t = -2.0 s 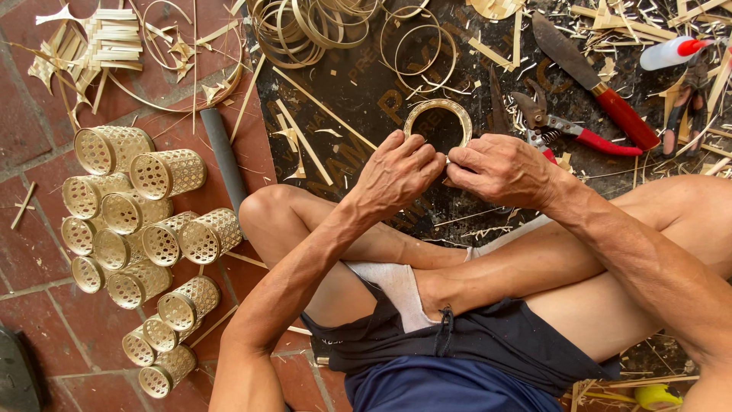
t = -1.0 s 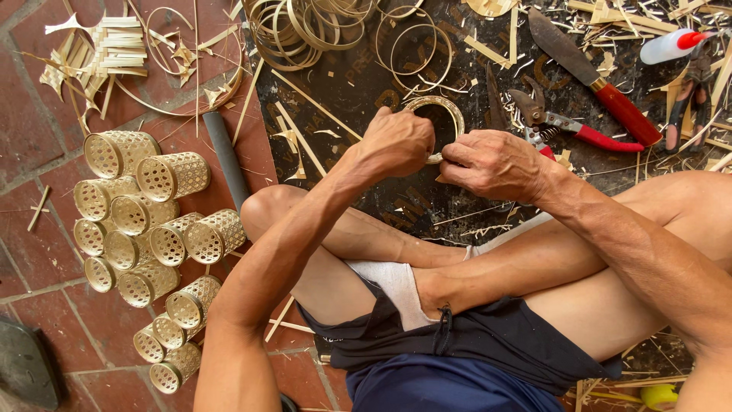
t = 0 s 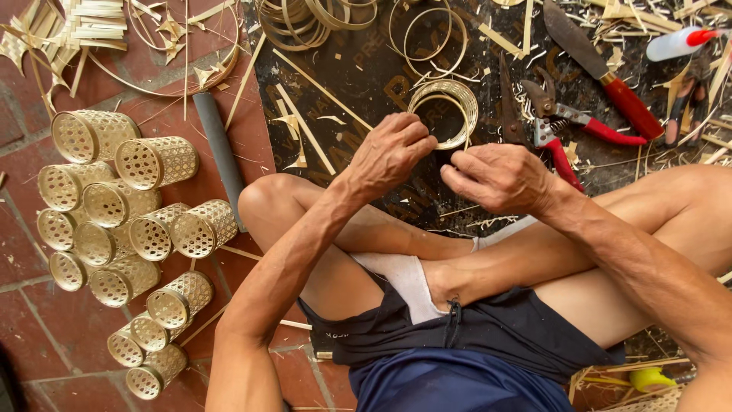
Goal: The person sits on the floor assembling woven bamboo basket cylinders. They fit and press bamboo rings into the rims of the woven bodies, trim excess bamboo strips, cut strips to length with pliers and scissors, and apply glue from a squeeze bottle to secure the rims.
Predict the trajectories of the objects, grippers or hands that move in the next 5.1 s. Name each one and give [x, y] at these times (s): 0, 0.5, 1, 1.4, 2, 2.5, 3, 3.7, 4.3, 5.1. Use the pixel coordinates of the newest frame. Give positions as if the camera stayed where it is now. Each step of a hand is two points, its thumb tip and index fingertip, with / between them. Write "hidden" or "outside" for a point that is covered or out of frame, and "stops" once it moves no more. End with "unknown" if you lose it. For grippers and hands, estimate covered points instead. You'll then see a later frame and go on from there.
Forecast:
woven bamboo basket cylinder: [443, 113] [441, 113] [440, 108] [439, 116] [416, 259] [423, 263] [427, 258] [419, 255] [418, 261] [416, 250]
left hand: [423, 152]/[433, 140] [424, 149]/[432, 143] [424, 158]/[421, 155] [427, 157]/[424, 154] [410, 327]/[412, 305] [406, 329]/[411, 308] [408, 328]/[412, 303] [401, 318]/[399, 298] [412, 320]/[417, 303] [413, 296]/[413, 290]
right hand: [458, 180]/[449, 170] [463, 158]/[452, 142] [441, 135]/[444, 130] [453, 138]/[459, 139] [445, 307]/[431, 282] [449, 314]/[435, 294] [454, 314]/[442, 296] [443, 295]/[445, 287] [448, 302]/[445, 286] [449, 287]/[432, 273]

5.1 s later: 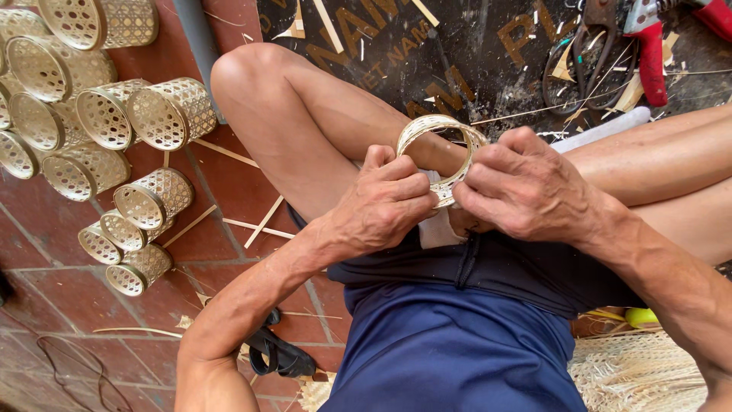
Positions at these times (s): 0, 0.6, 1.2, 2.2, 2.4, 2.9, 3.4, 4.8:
woven bamboo basket cylinder: [441, 158] [467, 132] [479, 146] [454, 133] [465, 120] [483, 34] [479, 38] [472, 74]
left hand: [429, 214]/[432, 208] [441, 193]/[447, 176] [449, 138]/[455, 125] [432, 154]/[441, 133] [453, 141]/[460, 115] [482, 93]/[500, 66] [445, 30]/[439, 27] [431, 72]/[430, 63]
right hand: [475, 207]/[459, 188] [487, 188]/[472, 178] [542, 104]/[556, 52] [459, 161]/[480, 95] [471, 143]/[499, 81] [533, 53]/[536, 37] outside [485, 36]/[496, 28]

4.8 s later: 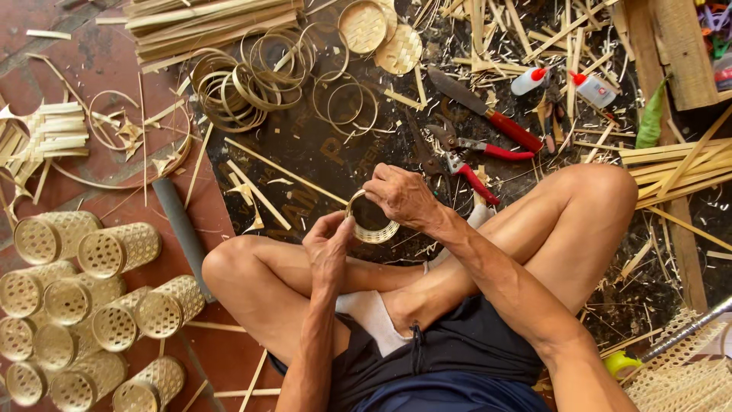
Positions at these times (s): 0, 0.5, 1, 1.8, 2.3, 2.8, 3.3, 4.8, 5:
woven bamboo basket cylinder: [373, 215] [364, 194] [367, 199] [373, 201] [374, 199] [373, 196] [372, 196] [368, 193] [367, 193]
round woven bamboo base disc: [399, 50] [389, 45] [457, 52] [375, 197] [376, 196] [375, 194] [374, 195] [369, 193] [368, 193]
left hand: [349, 221]/[349, 215] [350, 214]/[345, 205] [359, 214]/[348, 195] [358, 211]/[349, 192] [369, 216]/[352, 193] [376, 208]/[351, 185] [378, 204]/[353, 179] [361, 199]/[345, 174] [357, 196]/[343, 174]
right hand: [368, 195]/[372, 190] [382, 57]/[411, 30] [483, 40]/[473, 36] [403, 191]/[403, 187] [402, 190]/[407, 185] [388, 191]/[401, 183] [384, 191]/[399, 173] [385, 184]/[384, 168] [381, 179]/[383, 162]

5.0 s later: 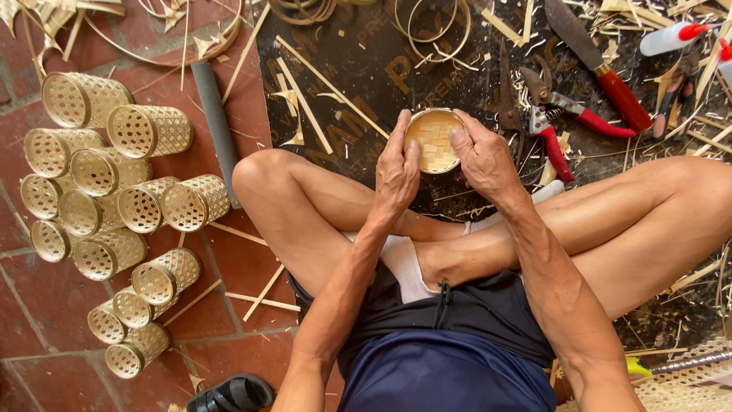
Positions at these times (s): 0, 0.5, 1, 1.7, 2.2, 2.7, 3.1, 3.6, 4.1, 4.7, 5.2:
woven bamboo basket cylinder: [436, 141] [455, 158] [444, 146] stops
round woven bamboo base disc: [436, 141] [457, 177] [445, 146] stops
grey plastic pipe: [215, 132] [215, 132] [215, 132] [215, 132] [219, 126] [278, 162] [402, 185] [537, 354] [495, 244] [505, 229] [516, 324]
long thin bamboo strip: [332, 87] [332, 87] [332, 87] [332, 87] [328, 67] [497, 133] [573, 233] [509, 207] [475, 261] [471, 232] [481, 330]
left hand: [414, 140]/[404, 111] [417, 189]/[406, 141] [411, 152]/[412, 144] [243, 134]/[237, 127] [239, 133]/[221, 130] [306, 181]/[311, 161] [389, 194]/[414, 187] [452, 336]/[454, 300] [443, 257]/[471, 232] [468, 249]/[460, 195] [463, 315]/[483, 322]
right hand: [449, 127]/[454, 107] [517, 162]/[507, 131] [471, 136]/[466, 128] [392, 109]/[392, 102] [358, 118]/[364, 115] [425, 145]/[413, 143] [538, 227]/[521, 206] [502, 215]/[474, 215] [567, 226]/[534, 216] [498, 250]/[487, 227] [491, 346]/[480, 296]

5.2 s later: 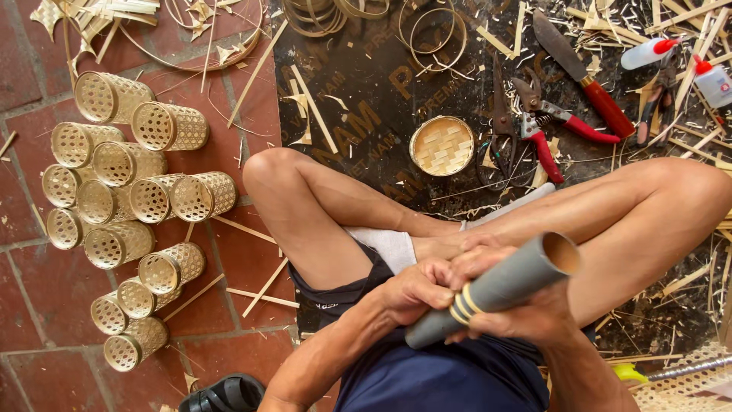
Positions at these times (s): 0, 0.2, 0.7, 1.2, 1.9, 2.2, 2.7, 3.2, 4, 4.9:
grey plastic pipe: [492, 291] [463, 247] [277, 138] [246, 121] stops
long thin bamboo strip: [463, 304] [441, 265] [481, 83] [404, 252] [423, 187] [320, 159] [319, 156] [382, 166] [411, 203] [407, 145]
red-handled pruning shears: [533, 130] [533, 130] [533, 130] [533, 130] [537, 123] [511, 168] [473, 238] [517, 131] [533, 128] [533, 128]
left hand: [449, 297]/[469, 307] [429, 256]/[452, 263] [292, 150]/[275, 130] [312, 154]/[313, 137] [412, 195]/[423, 179] [402, 197]/[398, 188] [410, 196]/[401, 188] [379, 218]/[377, 217] [273, 192]/[285, 192] [391, 211]/[388, 203]
right hand: [474, 323]/[464, 276] [457, 268]/[454, 218] [501, 157]/[492, 145] [460, 161]/[453, 133] [529, 149]/[560, 97] [496, 181]/[506, 141] [480, 239]/[472, 184] [521, 153]/[526, 121] [543, 205]/[526, 189] [520, 170]/[531, 153]

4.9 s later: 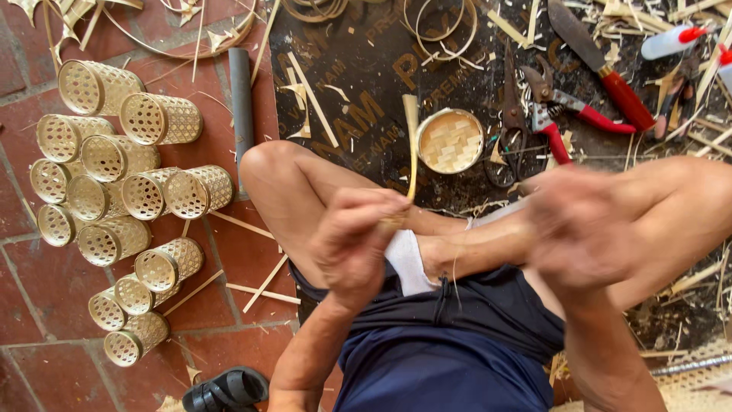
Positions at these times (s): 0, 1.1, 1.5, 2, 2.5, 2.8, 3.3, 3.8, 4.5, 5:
woven bamboo basket cylinder: [450, 141] [450, 141] [453, 138] [450, 138] [446, 131] stops
long thin bamboo strip: [413, 154] [468, 126] [457, 114] [453, 116] [449, 109] [448, 108] stops
left hand: [394, 220]/[391, 213] [432, 199]/[443, 182] [439, 182]/[446, 169] [440, 172]/[447, 168] [429, 171]/[441, 161] [433, 171]/[443, 158] [438, 172]/[439, 164] [437, 172]/[439, 164] [438, 170]/[440, 160] [433, 166]/[436, 154]
right hand: [534, 178]/[547, 160] [485, 191]/[481, 181] [472, 190]/[463, 178] [460, 183]/[459, 171] [460, 168]/[451, 158] [462, 168]/[454, 158] [466, 170]/[454, 159] [463, 175]/[451, 162] [455, 167]/[459, 162] [453, 163]/[459, 159]

